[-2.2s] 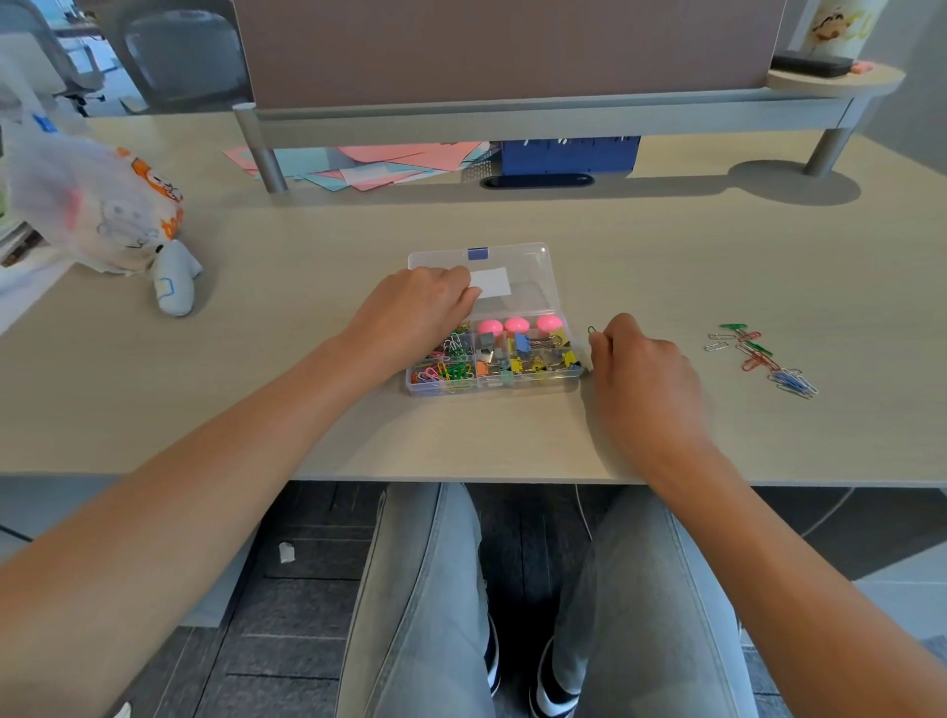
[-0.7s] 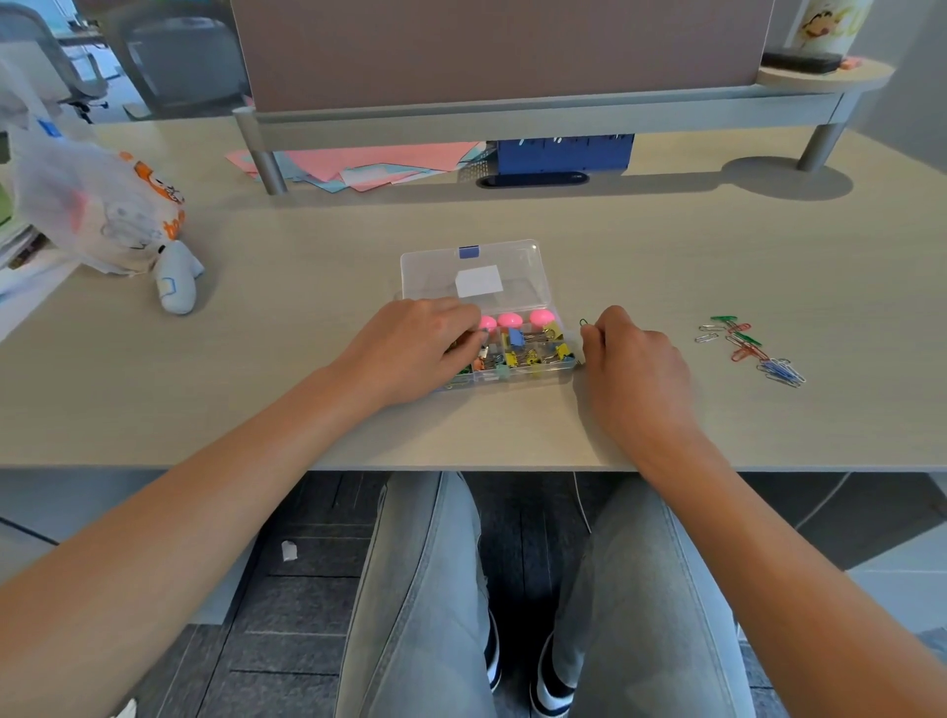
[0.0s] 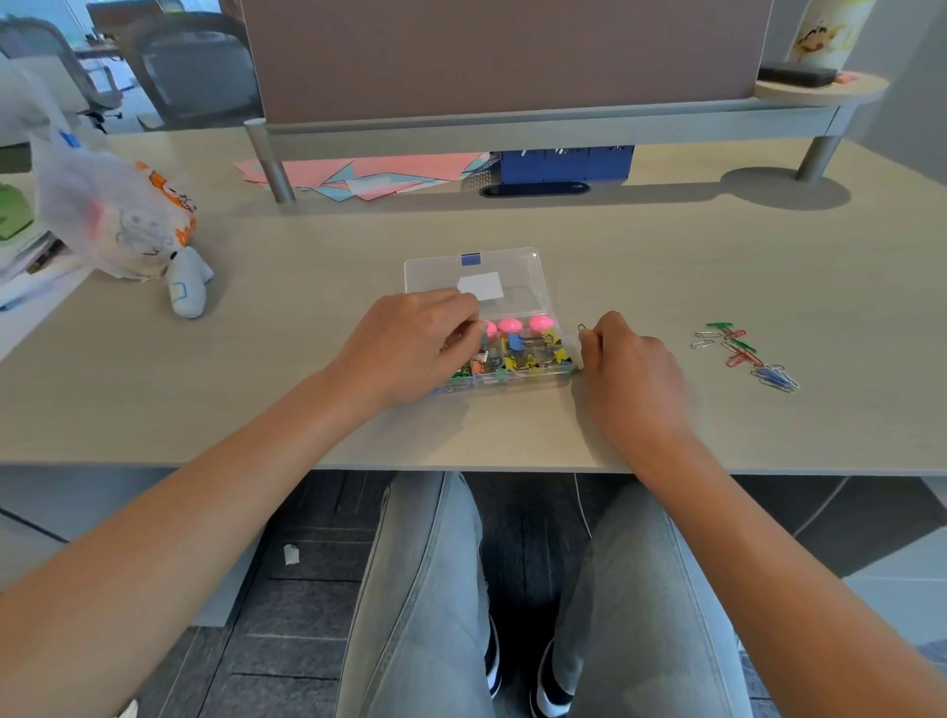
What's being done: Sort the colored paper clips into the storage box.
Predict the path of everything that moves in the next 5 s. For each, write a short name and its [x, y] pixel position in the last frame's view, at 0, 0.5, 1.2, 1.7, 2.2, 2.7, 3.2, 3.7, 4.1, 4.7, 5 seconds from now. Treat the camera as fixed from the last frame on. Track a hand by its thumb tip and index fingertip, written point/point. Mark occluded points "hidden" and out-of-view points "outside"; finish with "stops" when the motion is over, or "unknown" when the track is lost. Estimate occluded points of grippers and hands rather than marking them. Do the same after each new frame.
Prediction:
small handful of paper clips: [583, 329] [544, 297] [412, 323] [434, 304] [435, 303] hidden hidden hidden hidden hidden hidden
left hand: [477, 320]/[455, 337] [414, 333]/[395, 338] [448, 379]/[409, 350] [447, 376]/[414, 346] [447, 375]/[413, 345] [449, 370]/[396, 315] [438, 326]/[424, 310] [435, 337]/[428, 312] [431, 349]/[427, 319] [428, 338]/[421, 318] [430, 346]/[418, 324]
right hand: [596, 331]/[606, 352] [554, 295]/[564, 324] [407, 320]/[432, 324] [420, 310]/[439, 310] [419, 317]/[420, 313] [455, 278]/[436, 292] [479, 306]/[454, 299] [474, 312]/[451, 307] [469, 318]/[451, 315] [472, 315]/[448, 312] [469, 316]/[443, 310]

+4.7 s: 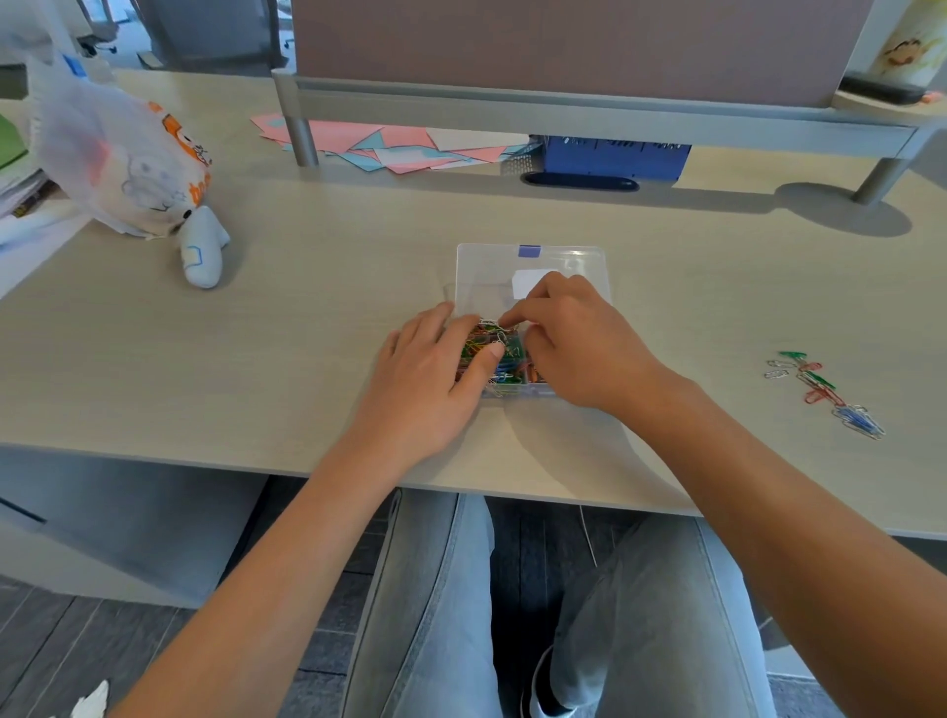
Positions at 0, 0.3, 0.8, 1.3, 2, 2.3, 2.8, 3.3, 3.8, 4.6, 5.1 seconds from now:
left hand: [492, 344]/[473, 316] [491, 352]/[469, 323] [498, 356]/[477, 322] [489, 373]/[468, 328] [487, 368]/[469, 332] [484, 365]/[468, 331] [486, 365]/[467, 329] [486, 368]/[461, 334] [489, 373]/[464, 331] [485, 399]/[472, 355] [482, 411]/[469, 368]
right hand: [535, 320]/[504, 313] [532, 321]/[500, 310] [541, 324]/[508, 320] [536, 328]/[504, 321] [512, 326]/[494, 315] [489, 331]/[487, 324] [500, 299]/[493, 299] [501, 280]/[492, 282] [525, 326]/[509, 324] [538, 356]/[532, 361] [541, 359]/[527, 364]

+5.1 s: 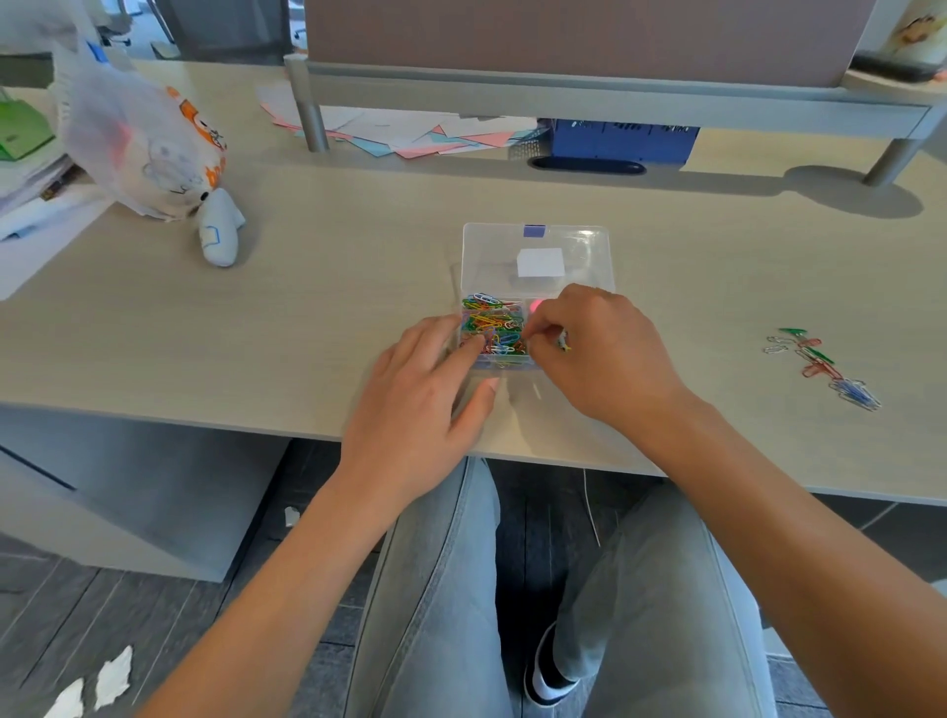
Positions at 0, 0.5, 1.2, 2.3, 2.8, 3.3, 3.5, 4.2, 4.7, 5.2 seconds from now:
pile of colored paper clips: [821, 366] [821, 366] [821, 366] [817, 357] [852, 379] [837, 338] [831, 323] [812, 268] [787, 281] [705, 299]
left hand: [485, 379]/[473, 339] [472, 359]/[468, 310] [758, 371]/[739, 301] [748, 368]/[745, 326] [909, 417]/[799, 351] [853, 352]/[847, 349] [859, 346]/[845, 341] [830, 259]/[840, 264] [806, 257]/[811, 269] [693, 295]/[710, 271]
right hand: [543, 330]/[529, 336] [641, 342]/[639, 298] [882, 405]/[871, 369] [800, 355]/[789, 352] outside/[930, 358] outside/[942, 364] outside/[939, 365] [944, 357]/[909, 356] [918, 341]/[894, 349] [796, 350]/[809, 349]

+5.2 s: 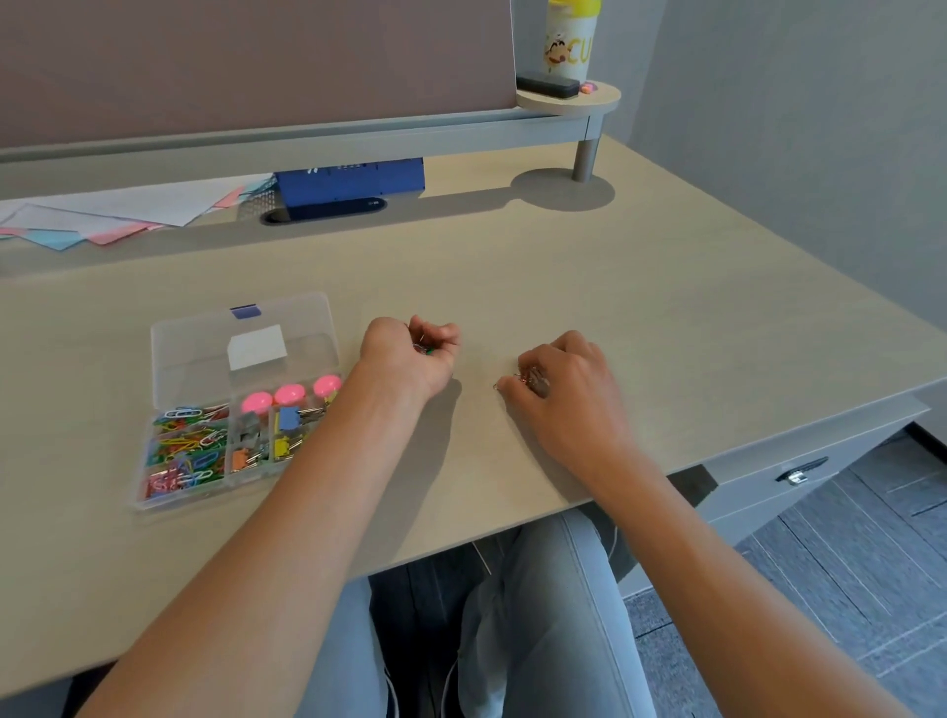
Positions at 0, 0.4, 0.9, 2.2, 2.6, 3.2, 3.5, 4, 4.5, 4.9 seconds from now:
pile of colored paper clips: [425, 345] [426, 363] [430, 381] [441, 369] [448, 363] [459, 355] [465, 351] [480, 348] [444, 334] [269, 384]
few red and silver paper clips: [534, 380] [527, 378] hidden hidden hidden hidden hidden [574, 349] hidden hidden
left hand: [415, 343]/[417, 319] [432, 353]/[427, 330] [437, 359]/[432, 346] [459, 345]/[470, 353] [464, 349]/[482, 360] [463, 355]/[490, 364] [491, 362]/[502, 362] [500, 380]/[501, 379] [455, 328]/[444, 329] [219, 334]/[200, 352]
right hand: [506, 376]/[523, 366] [511, 386]/[543, 375] [526, 380]/[523, 383] [537, 360]/[539, 371] [530, 378]/[544, 369] [557, 367]/[556, 364] [532, 373]/[556, 374] [579, 341]/[587, 345] [548, 315]/[570, 340] [344, 321]/[383, 339]

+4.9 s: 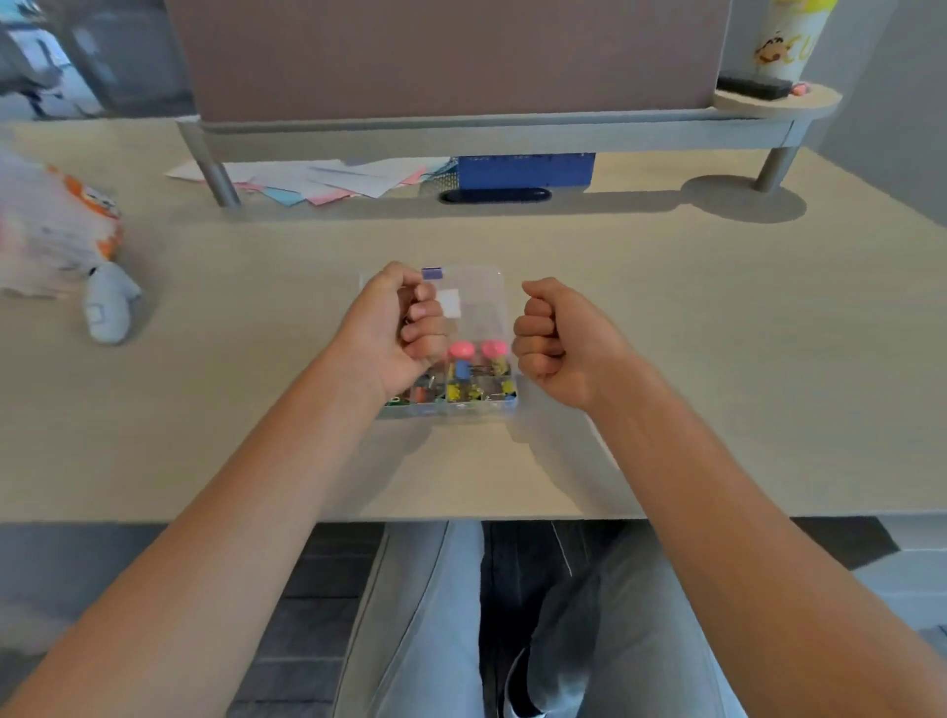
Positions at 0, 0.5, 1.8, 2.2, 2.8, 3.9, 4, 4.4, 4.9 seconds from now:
pile of colored paper clips: [459, 334] [255, 355] hidden [368, 339] [372, 353] hidden hidden hidden hidden
left hand: [426, 285]/[416, 296] [266, 317]/[248, 330] [324, 267]/[312, 307] [370, 247]/[369, 291] [350, 246]/[381, 292] [363, 384]/[374, 335] [364, 385]/[376, 343] [371, 379]/[368, 345] [373, 386]/[367, 346]
right hand: [525, 292]/[562, 313] [388, 260]/[413, 287] [449, 273]/[422, 305] [467, 295]/[445, 332] [452, 302]/[436, 343] [437, 352]/[411, 330] [438, 353]/[412, 335] [420, 358]/[395, 342] [421, 362]/[391, 341]

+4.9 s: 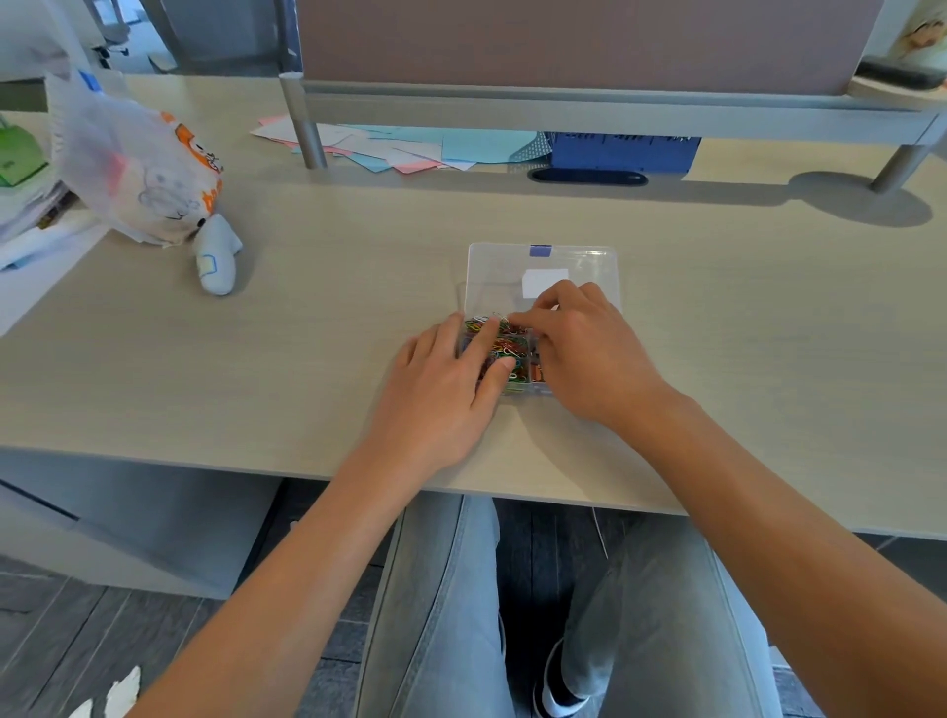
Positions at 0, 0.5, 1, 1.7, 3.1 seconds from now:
clear plastic storage box with hinged lid: [539, 318] [539, 318] [539, 318] [602, 313] [627, 351]
left hand: [500, 360]/[487, 319] [499, 386]/[490, 339] [490, 342]/[465, 309] [505, 233]/[531, 246] [621, 382]/[590, 318]
right hand: [545, 340]/[511, 316] [569, 350]/[540, 315] [608, 339]/[602, 302] [713, 236]/[663, 260] [652, 392]/[651, 354]

